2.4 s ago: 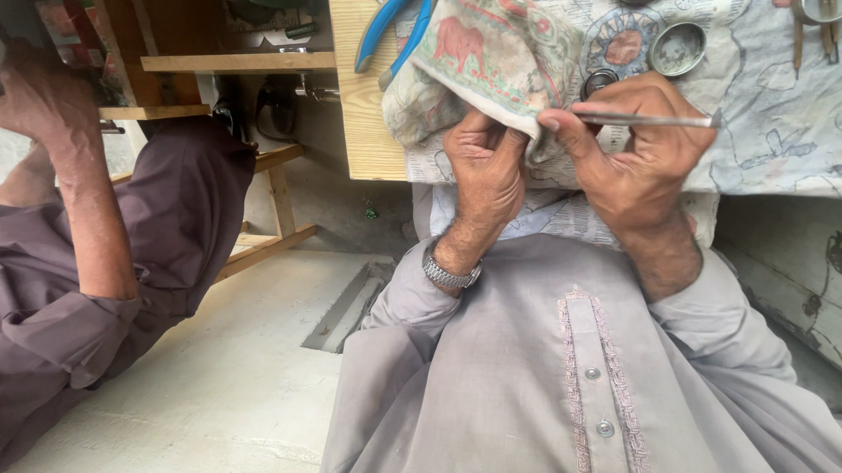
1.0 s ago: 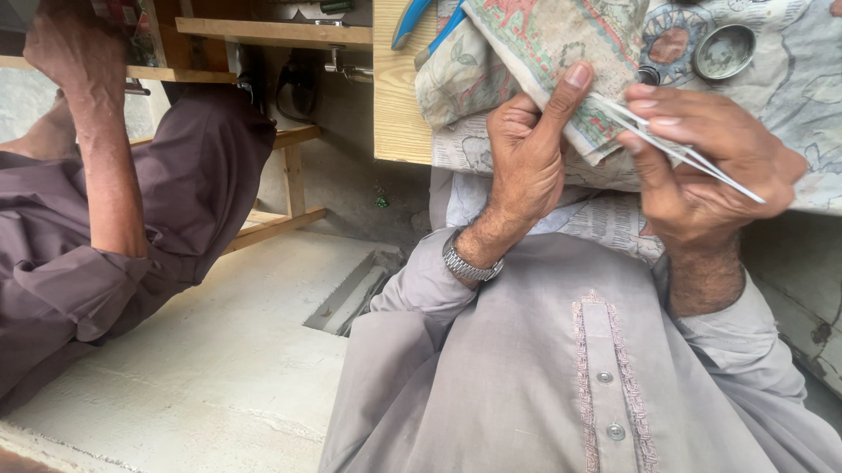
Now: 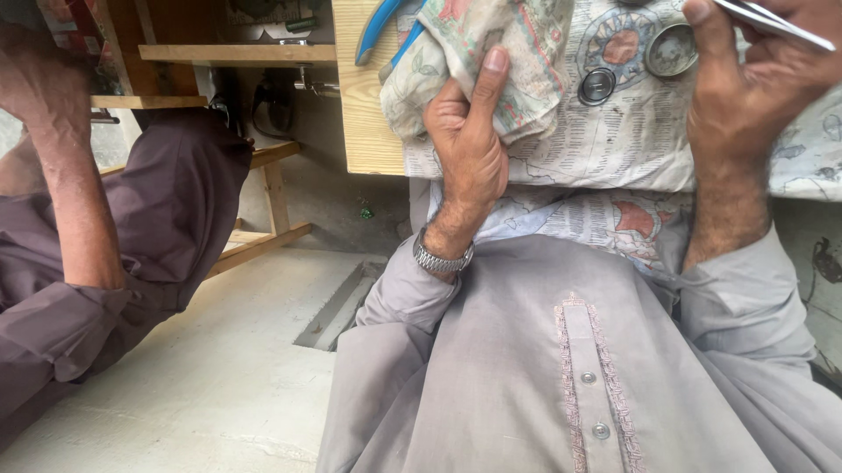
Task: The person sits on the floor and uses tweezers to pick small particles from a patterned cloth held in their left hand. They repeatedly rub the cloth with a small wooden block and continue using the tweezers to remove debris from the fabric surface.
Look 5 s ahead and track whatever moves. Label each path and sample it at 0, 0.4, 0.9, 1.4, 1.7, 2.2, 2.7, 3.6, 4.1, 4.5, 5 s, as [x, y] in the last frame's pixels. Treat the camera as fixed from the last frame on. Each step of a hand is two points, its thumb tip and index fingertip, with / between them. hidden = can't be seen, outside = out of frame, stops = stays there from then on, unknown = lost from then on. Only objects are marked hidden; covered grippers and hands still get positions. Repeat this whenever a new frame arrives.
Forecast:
patterned cloth: [480, 59] [484, 53] [491, 55] [513, 58] [509, 62] [506, 61] [197, 254] [476, 63] [473, 65] [469, 70] [466, 74]
metal tweezers: [770, 20] [758, 12] [776, 8] [634, 150] [629, 132] [681, 131] [741, 18] [775, 55] [793, 76] [736, 132] [715, 99]
left hand: [493, 68]/[508, 59] [516, 58]/[529, 53] [525, 57]/[540, 53] [530, 46]/[554, 48] [528, 47]/[555, 49] [520, 50]/[547, 55] [290, 176]/[304, 162] [519, 38]/[527, 39] [516, 40]/[522, 49] stops
right hand: [699, 17]/outside [697, 18]/outside outside [589, 135]/[635, 121] [575, 108]/[624, 90] [630, 102]/[679, 92] [685, 32]/[723, 19] [725, 53]/[754, 35] [736, 69]/[758, 59] [714, 123]/[730, 117] [704, 103]/[708, 97]

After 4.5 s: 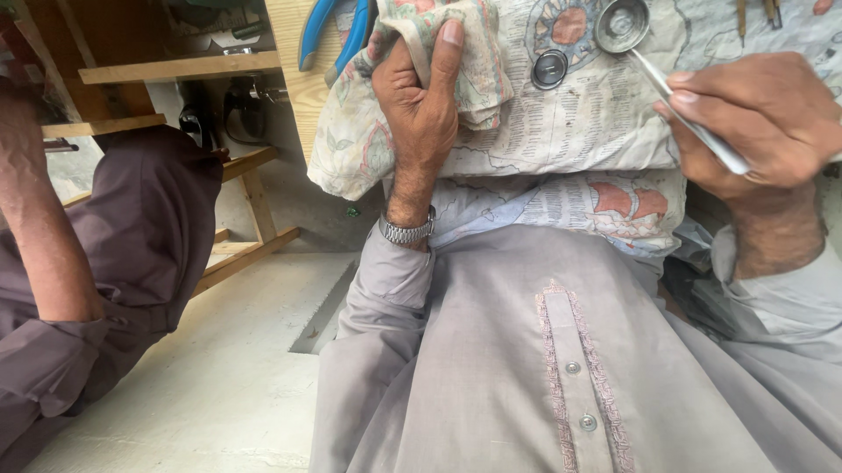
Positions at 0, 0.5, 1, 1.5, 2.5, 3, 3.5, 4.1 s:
patterned cloth: [410, 76] [408, 82] [411, 84] [411, 99] [397, 86] [387, 91] stops
metal tweezers: [688, 112] [663, 79] [754, 40] [580, 72] [609, 71] [529, 92] [546, 98] [549, 100]
small thin metal ring: hidden hidden [665, 7] [465, 95] [465, 84] [470, 99] [481, 112] [479, 101]
left hand: [452, 38]/[463, 43] [450, 41]/[464, 49] [423, 88]/[451, 75] [412, 109]/[447, 99] [441, 95]/[456, 88] [457, 112]/[461, 99] [467, 119]/[467, 107] [462, 115]/[461, 103]
right hand: [666, 104]/[679, 98] [654, 84]/[656, 78] [722, 90]/[737, 63] [573, 82]/[593, 69] [530, 67]/[530, 52] [470, 104]/[494, 98] [484, 121]/[492, 89] [494, 108]/[497, 91]

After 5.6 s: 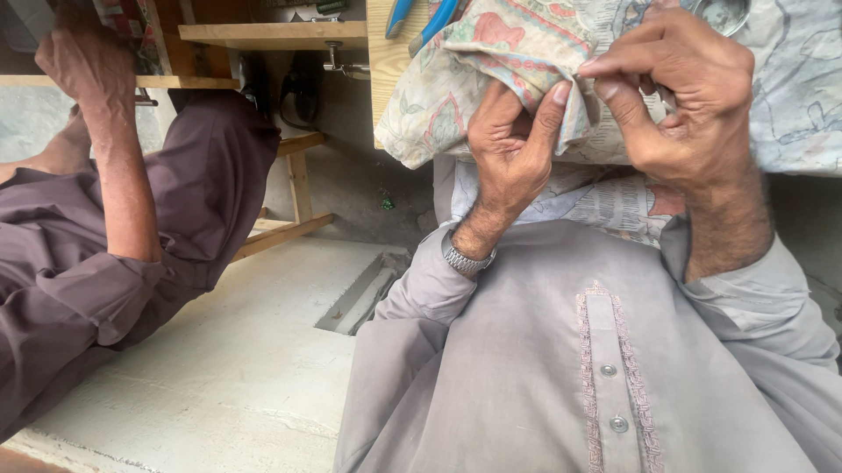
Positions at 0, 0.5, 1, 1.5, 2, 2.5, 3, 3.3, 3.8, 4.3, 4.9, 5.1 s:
patterned cloth: [487, 68] [486, 69] [484, 71] [493, 72] [499, 64] [504, 61] [508, 61] [511, 61] [511, 63] [507, 65] [498, 73] [496, 72]
metal tweezers: hidden hidden hidden hidden outside hidden hidden hidden [805, 18] [776, 84] outside [817, 50]
left hand: [561, 94]/[563, 89] [565, 94]/[565, 88] [560, 97]/[563, 88] [526, 88]/[531, 71] [516, 83]/[520, 60] [519, 80]/[527, 61] [521, 80]/[530, 66] [525, 77]/[534, 62] [527, 76]/[535, 56] [526, 77]/[532, 58] [510, 84]/[525, 84] [504, 95]/[523, 77]
right hand: [596, 80]/[596, 69] [597, 77]/[598, 65] [592, 79]/[591, 63] [819, 22]/[815, 28] outside outside/[827, 2] outside/[824, 18] outside/[819, 21] [841, 29]/outside [766, 93]/[775, 85] [785, 84]/[808, 78] [773, 71]/[806, 59]

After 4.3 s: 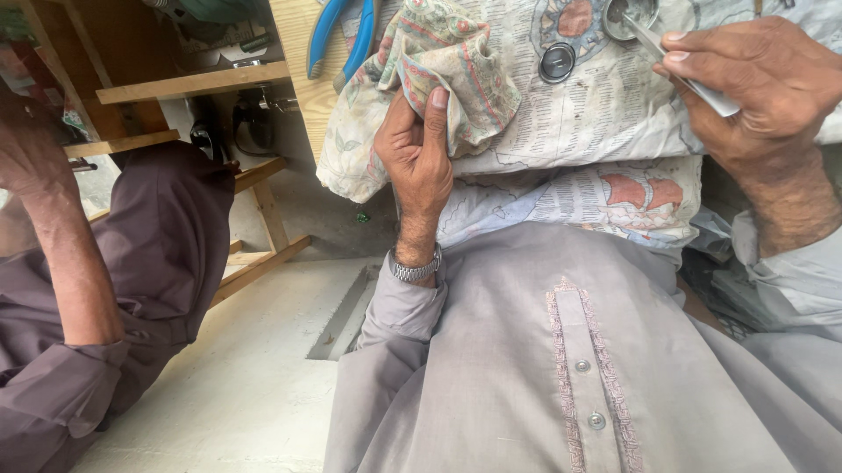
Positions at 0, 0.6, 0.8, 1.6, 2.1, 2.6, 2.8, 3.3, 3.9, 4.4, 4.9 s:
patterned cloth: [421, 85] [416, 93] [414, 93] [408, 105] [400, 94] [398, 97] [400, 97] [415, 99] [415, 96] [400, 98] [411, 99]
metal tweezers: [680, 66] [739, 64] [704, 33] [575, 80] [565, 130] [562, 106] [625, 87] [580, 82] [508, 123] [555, 170] [616, 94]
small round metal disc: hidden hidden [617, 12] [477, 93] hidden hidden hidden hidden [464, 94] [470, 93] [475, 92]
left hand: [441, 95]/[445, 75] [429, 102]/[446, 99] [426, 114]/[441, 94] [457, 119]/[470, 107] [461, 105]/[466, 99] [449, 106]/[460, 107] [432, 106]/[463, 124] [441, 104]/[472, 105] [426, 111]/[456, 95] [466, 111]/[469, 106] [448, 110]/[474, 117]
right hand: [674, 74]/[678, 68] [686, 67]/[703, 60] [669, 58]/[696, 43] [554, 84]/[584, 63] [512, 145]/[550, 123] [514, 120]/[538, 100] [568, 94]/[599, 67] [547, 92]/[570, 69] [519, 144]/[518, 158] [512, 166]/[535, 152] [568, 99]/[603, 74]

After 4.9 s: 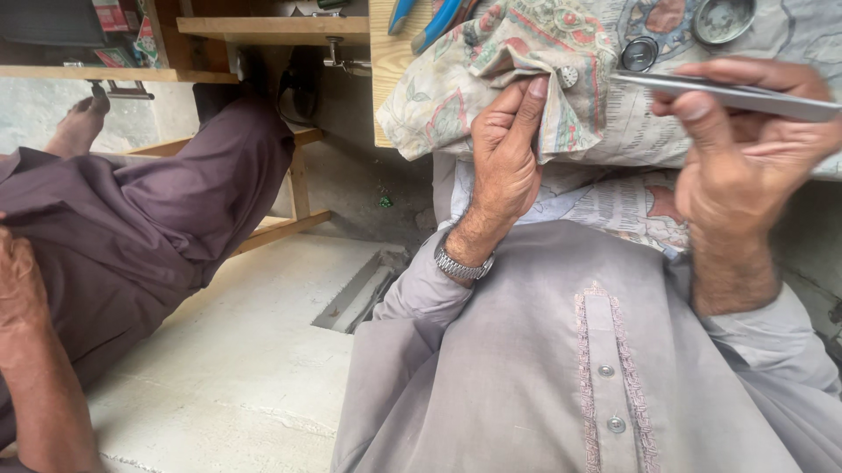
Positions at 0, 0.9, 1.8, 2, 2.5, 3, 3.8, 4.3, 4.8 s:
patterned cloth: [500, 72] [488, 72] [481, 68] [479, 75] [477, 77] [486, 72] stops
metal tweezers: [726, 95] hidden [819, 99] [746, 115] [703, 97] [827, 75] outside [827, 71] [814, 50]
left hand: [535, 90]/[558, 101] [452, 81]/[480, 61] [483, 40]/[502, 58] [479, 41]/[500, 53] [475, 44]/[499, 56] [478, 42]/[501, 56] [476, 41]/[501, 52] stops
right hand: [676, 92]/[715, 73] outside [813, 113]/[828, 100] [716, 115]/[745, 96] [679, 98]/[702, 86] [789, 84]/[828, 62] [807, 63]/outside [778, 70]/[830, 55] [803, 81]/[815, 54]

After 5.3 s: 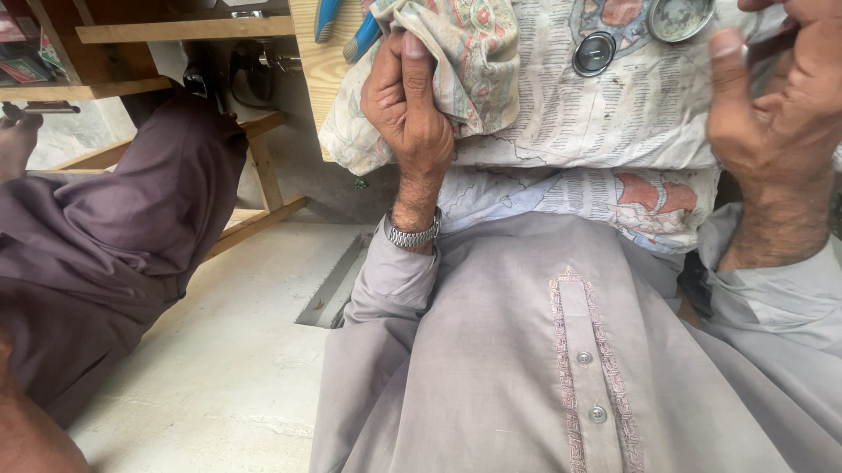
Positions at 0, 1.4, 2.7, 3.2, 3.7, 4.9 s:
patterned cloth: [428, 76] [429, 74] [426, 74] [426, 73] [426, 77] [480, 90]
metal tweezers: [770, 47] [775, 62] [769, 59] [773, 57] [764, 58] [688, 143]
left hand: [410, 47]/[440, 49] [412, 47]/[441, 58] [413, 46]/[441, 61] [414, 47]/[442, 60] [417, 53]/[444, 62] [521, 76]/[551, 91]
right hand: [769, 65]/[762, 47] [722, 61]/[751, 44] [725, 51]/[754, 38] [727, 59]/[761, 41] [724, 64]/[755, 47] [653, 132]/[688, 105]

